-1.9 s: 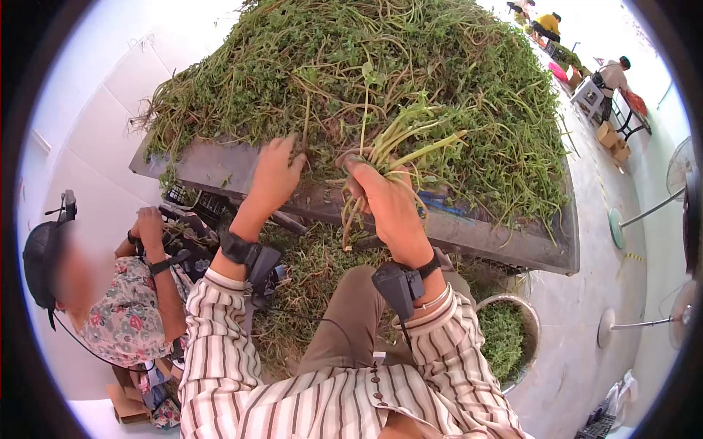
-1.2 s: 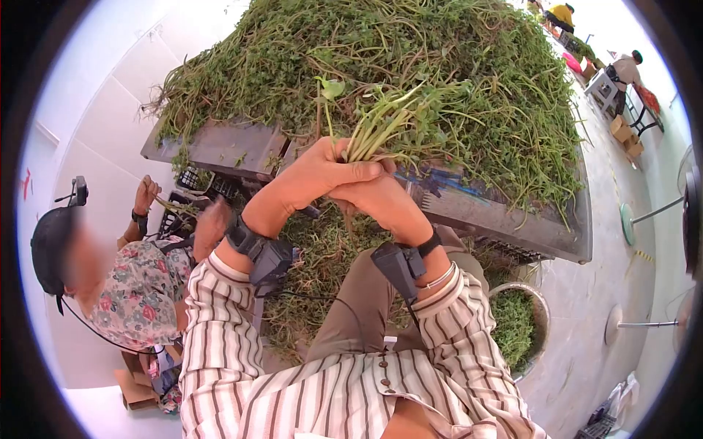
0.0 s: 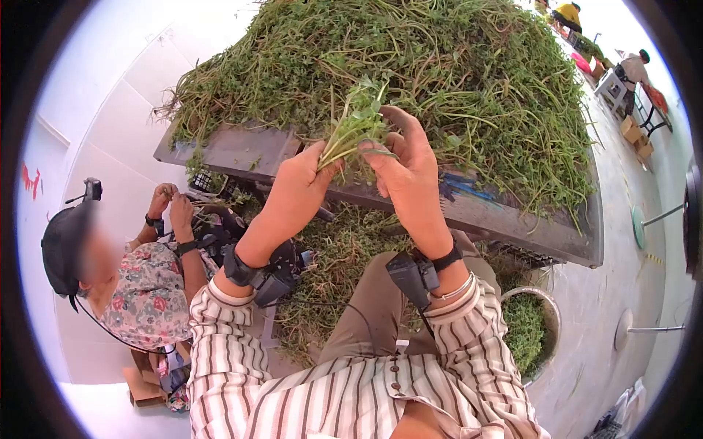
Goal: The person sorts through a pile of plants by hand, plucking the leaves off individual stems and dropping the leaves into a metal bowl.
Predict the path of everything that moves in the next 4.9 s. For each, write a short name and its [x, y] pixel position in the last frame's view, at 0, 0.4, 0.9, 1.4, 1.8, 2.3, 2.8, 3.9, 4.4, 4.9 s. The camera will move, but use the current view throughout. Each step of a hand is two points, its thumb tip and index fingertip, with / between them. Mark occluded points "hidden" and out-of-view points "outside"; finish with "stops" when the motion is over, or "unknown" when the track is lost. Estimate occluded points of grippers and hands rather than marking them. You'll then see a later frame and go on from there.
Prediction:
bunch of green plant stems: [344, 140] [365, 159] [378, 162] [362, 167] [348, 171] [354, 171] [367, 171] [349, 171] [344, 180] [301, 150]
handful of plucked green leaves: hidden hidden hidden hidden [399, 147] [399, 162] [405, 156] [394, 163] hidden hidden
left hand: [340, 159]/[337, 153] [363, 179]/[346, 174] [375, 183]/[355, 176] [355, 189]/[337, 184] [335, 184]/[334, 171] [344, 180]/[339, 171] [352, 177]/[348, 175] [339, 183]/[335, 177] [327, 199]/[324, 193] [295, 167]/[290, 168]
right hand: [366, 148]/[376, 124] [391, 141]/[386, 135] [403, 133]/[403, 139] [456, 122]/[449, 124] [392, 150]/[384, 150] [368, 167]/[370, 161] [386, 156]/[387, 150] [370, 167]/[367, 148] [447, 129]/[444, 117] [423, 150]/[416, 141]

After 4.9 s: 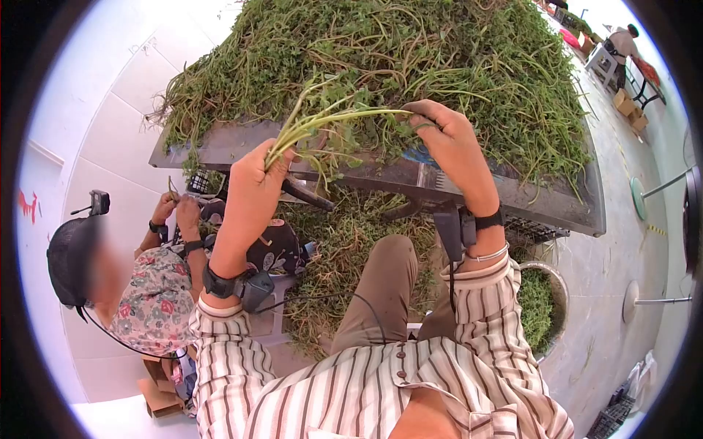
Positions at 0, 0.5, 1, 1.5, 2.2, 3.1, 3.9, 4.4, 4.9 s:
bunch of green plant stems: [297, 134] [313, 136] [286, 125] [282, 117] [304, 134] [300, 137] [307, 144] [334, 151] [318, 139]
handful of plucked green leaves: hidden hidden [397, 137] hidden hidden hidden [401, 134] [414, 137] [426, 140]
left hand: [292, 151]/[287, 153] [314, 161]/[307, 160] [282, 140]/[293, 160] [276, 137]/[286, 157] [314, 138]/[318, 144] [322, 151]/[316, 153] [322, 167]/[321, 151] [338, 173]/[331, 158] [328, 159]/[326, 144]
right hand: [417, 124]/[409, 117] [481, 95]/[476, 91] [404, 125]/[386, 122] [406, 120]/[401, 111] [346, 174]/[331, 163] [350, 165]/[347, 148] [411, 117]/[398, 111] [348, 164]/[341, 155] [417, 124]/[408, 118]

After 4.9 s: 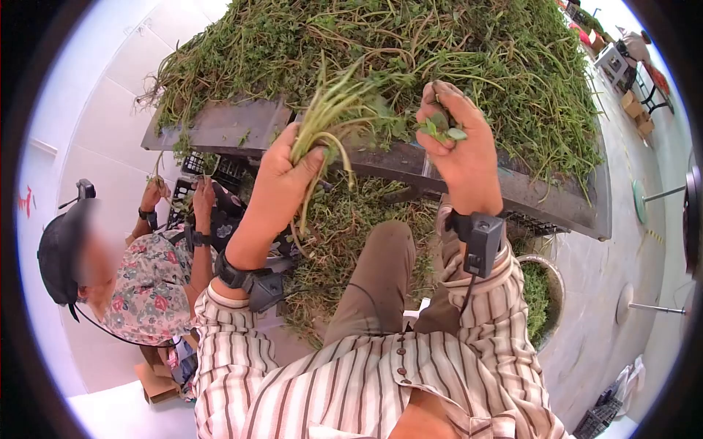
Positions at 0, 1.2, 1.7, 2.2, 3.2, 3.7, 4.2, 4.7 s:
bunch of green plant stems: [316, 123] [307, 129] [306, 124] [302, 120] [322, 132] [326, 139] [328, 141] [325, 136]
handful of plucked green leaves: [439, 130] [459, 116] [400, 143] hidden hidden hidden hidden hidden
left hand: [327, 146]/[325, 129] [326, 152]/[325, 131] [316, 143]/[327, 143] [308, 135]/[318, 141] [334, 150]/[335, 141] [334, 162]/[334, 152] [328, 169]/[329, 166] [324, 166]/[324, 162]
right hand: [430, 110]/[419, 103] [469, 87]/[460, 82] [395, 103]/[383, 94] [369, 138]/[370, 130] [369, 143]/[372, 121] [378, 133]/[375, 125] [370, 136]/[370, 123] [369, 131]/[368, 119]

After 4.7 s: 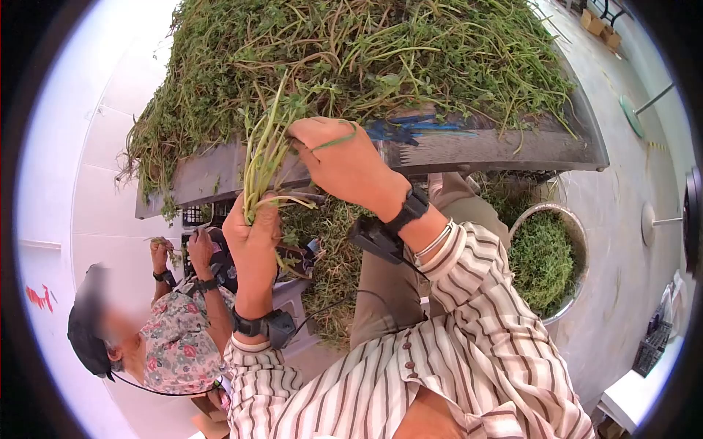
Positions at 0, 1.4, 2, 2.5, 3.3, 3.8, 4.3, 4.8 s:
bunch of green plant stems: [264, 167] [243, 174] [222, 189] [208, 187] [209, 193] [232, 194] [233, 197] [218, 198]
handful of plucked green leaves: hidden [316, 176] [290, 211] [325, 142] [326, 141] [333, 153] [311, 145] [311, 144]
left hand: [268, 196]/[274, 190] [254, 190]/[262, 192] [227, 193]/[244, 202] [213, 187]/[229, 193] [213, 208]/[232, 212] [238, 216]/[251, 221] [242, 221]/[251, 222] [221, 221]/[231, 220]
right hand: [304, 146]/[299, 136] [295, 152]/[296, 143] [275, 191]/[267, 182] [321, 119]/[321, 120] [324, 107]/[314, 116] [310, 110]/[302, 107] [297, 149]/[291, 125] [313, 147]/[305, 127]

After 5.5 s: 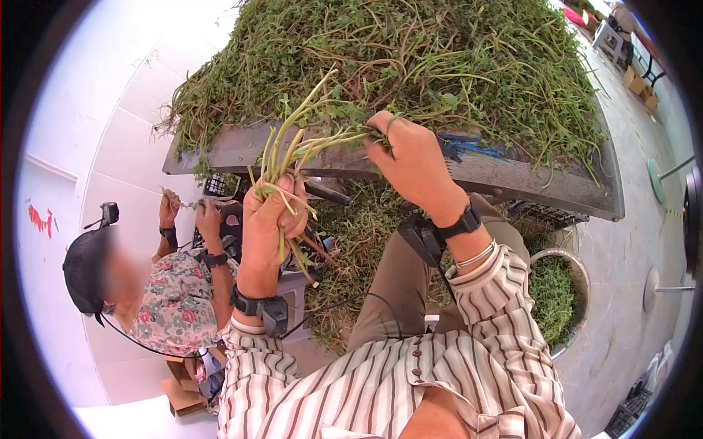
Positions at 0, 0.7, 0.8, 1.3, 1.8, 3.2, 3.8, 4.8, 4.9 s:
bunch of green plant stems: [280, 162] [299, 174] [299, 175] [299, 176] [303, 182] [248, 195] [315, 169] [337, 187] [339, 182]
handful of plucked green leaves: [377, 139] [389, 131] [389, 129] [389, 132] [387, 150] [453, 95] [396, 145] [390, 166] [394, 160]
left hand: [282, 183]/[290, 187] [307, 192]/[311, 202] [308, 194]/[310, 203] [305, 189]/[314, 197] [308, 194]/[320, 208] [253, 214]/[256, 207] [309, 203]/[323, 201] [344, 213]/[346, 201] [344, 210]/[346, 196]
right hand: [369, 147]/[375, 129] [377, 137]/[389, 115] [375, 137]/[387, 114] [382, 135]/[387, 117] [386, 128]/[383, 131] [467, 75]/[454, 68] [396, 145]/[377, 117] [365, 142]/[356, 141] [380, 135]/[369, 135]

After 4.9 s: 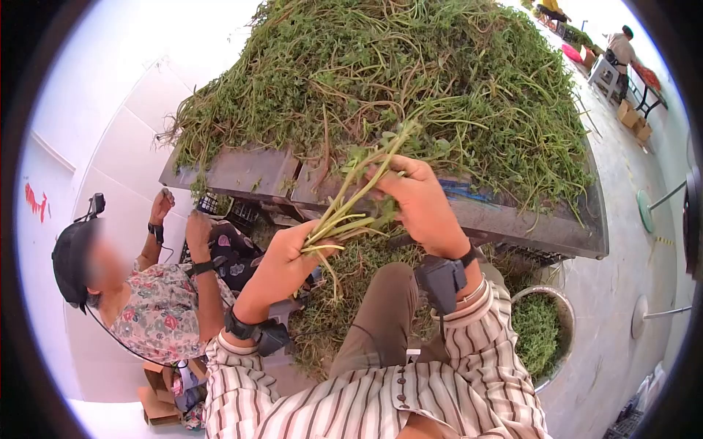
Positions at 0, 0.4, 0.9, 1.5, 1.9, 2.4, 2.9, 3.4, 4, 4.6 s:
bunch of green plant stems: [332, 219] [300, 213] [314, 210] [327, 206] [302, 225] [335, 233] [317, 221] [323, 218] [327, 222] [336, 226]
handful of plucked green leaves: [384, 203] [448, 169] [362, 233] [364, 228] [444, 171] [370, 223] [398, 194] [379, 212] [418, 174] [381, 218]
left hand: [334, 246]/[337, 232] [303, 237]/[308, 236] [313, 233]/[324, 241] [325, 224]/[331, 234] [303, 244]/[308, 239] [322, 249]/[323, 241] [308, 242]/[306, 235] [314, 246]/[319, 230] [312, 249]/[315, 238] [316, 247]/[316, 239]
right hand: [373, 179]/[363, 178] [453, 135]/[441, 142] [344, 218]/[324, 189] [347, 209]/[339, 194] [445, 135]/[435, 142] [362, 190]/[349, 183] [392, 161]/[384, 168] [368, 183]/[359, 166] [423, 139]/[415, 148] [369, 190]/[370, 185]

